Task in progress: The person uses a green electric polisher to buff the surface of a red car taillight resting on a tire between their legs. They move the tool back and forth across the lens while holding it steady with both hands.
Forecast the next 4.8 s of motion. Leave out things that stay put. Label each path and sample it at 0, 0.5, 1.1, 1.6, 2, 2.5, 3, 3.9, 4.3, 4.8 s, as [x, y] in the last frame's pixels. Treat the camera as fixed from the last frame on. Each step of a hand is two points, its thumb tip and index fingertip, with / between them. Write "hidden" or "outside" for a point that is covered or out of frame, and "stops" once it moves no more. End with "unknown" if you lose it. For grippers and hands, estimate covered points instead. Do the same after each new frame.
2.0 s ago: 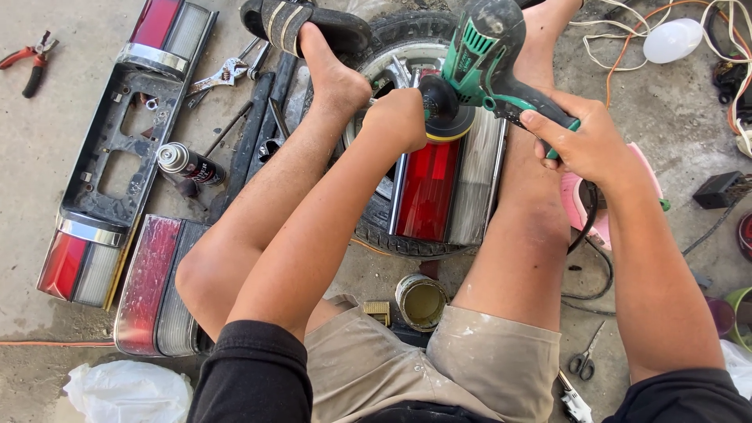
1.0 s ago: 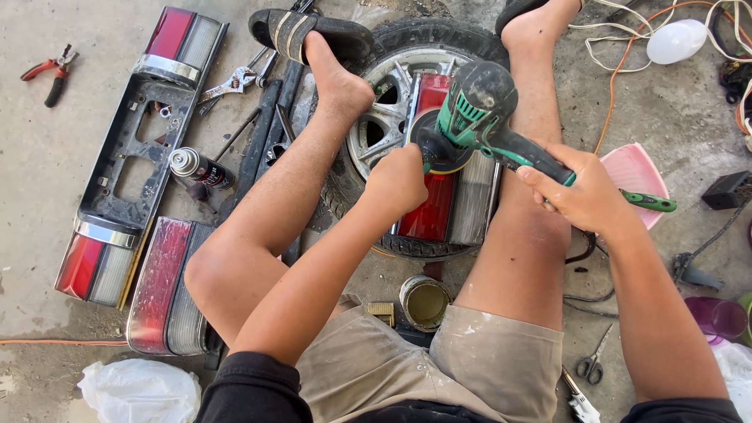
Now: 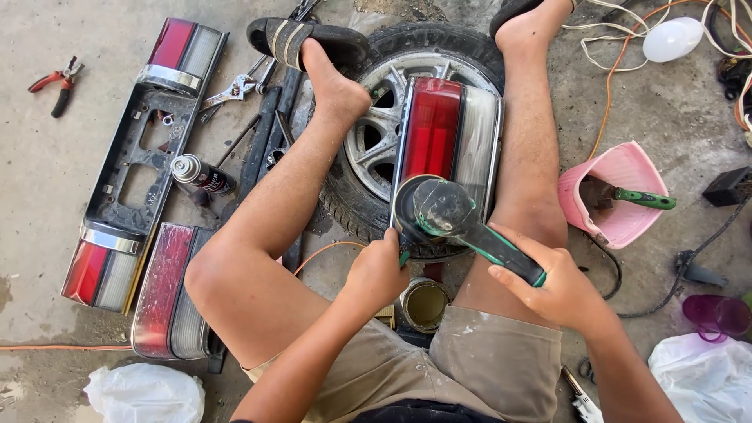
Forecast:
green electric polisher: [450, 219] [443, 245] [447, 247] [453, 194] [456, 133] [464, 91] [468, 98] [451, 208] [458, 136] [468, 78]
left hand: [399, 266]/[392, 244] [393, 290]/[384, 278] [389, 291]/[382, 280] [401, 243]/[393, 216] [406, 184]/[395, 160] [309, 38]/[324, 45] [315, 17]/[328, 30] [312, 28]/[323, 25] [300, 16]/[331, 26] [379, 45]/[377, 39]
right hand: [494, 270]/[487, 229] [484, 300]/[478, 259] [498, 318]/[477, 258] [506, 252]/[499, 208] [513, 188]/[506, 147] [523, 133]/[516, 102] [529, 147]/[519, 115] [517, 262]/[501, 222] [525, 183]/[511, 146] [531, 117]/[517, 87]

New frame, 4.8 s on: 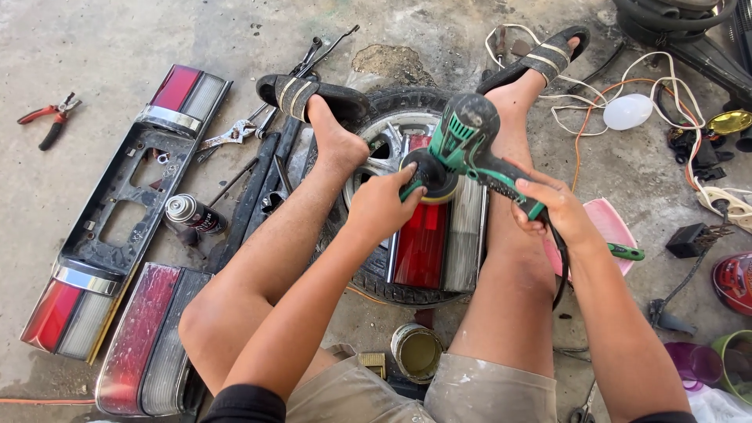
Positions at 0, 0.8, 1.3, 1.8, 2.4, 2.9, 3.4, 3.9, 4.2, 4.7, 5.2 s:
green electric polisher: [462, 145] [462, 120] [432, 122] [473, 125] [444, 125] [451, 122] [475, 124] [429, 135] [471, 137] [436, 153] [443, 253]
left hand: [383, 112]/[379, 106] [420, 162]/[415, 143] [395, 170]/[390, 148] [402, 140]/[397, 127] [406, 168]/[400, 147] [410, 166]/[405, 147] [430, 168]/[425, 148] [393, 182]/[387, 160] [427, 184]/[421, 161] [401, 204]/[394, 177] [410, 296]/[399, 266]
right hand: [519, 182]/[505, 156] [515, 147]/[502, 129] [486, 147]/[475, 126] [525, 154]/[513, 135] [498, 150]/[487, 128] [506, 152]/[492, 131] [527, 157]/[514, 137] [487, 166]/[474, 141] [526, 176]/[515, 150] [494, 193]/[481, 162] [501, 304]/[486, 265]

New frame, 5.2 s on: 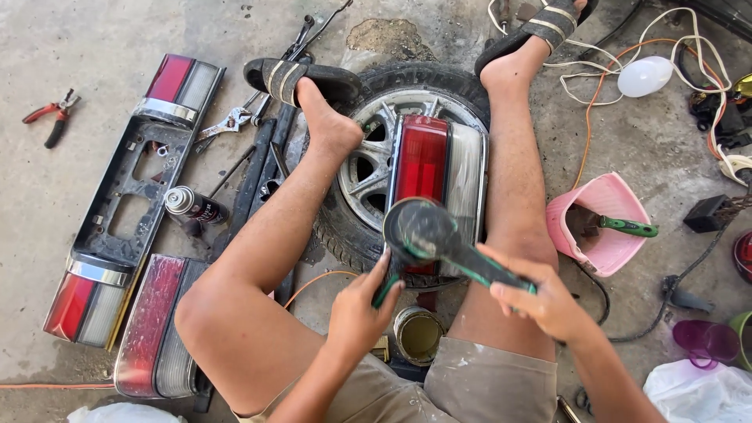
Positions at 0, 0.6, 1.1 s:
green electric polisher: [432, 239] [439, 243] [451, 183]
left hand: [399, 284]/[389, 253] [400, 290]/[390, 256] [408, 229]/[403, 199]
right hand: [493, 291]/[478, 250] [497, 296]/[484, 257] [508, 231]/[497, 198]

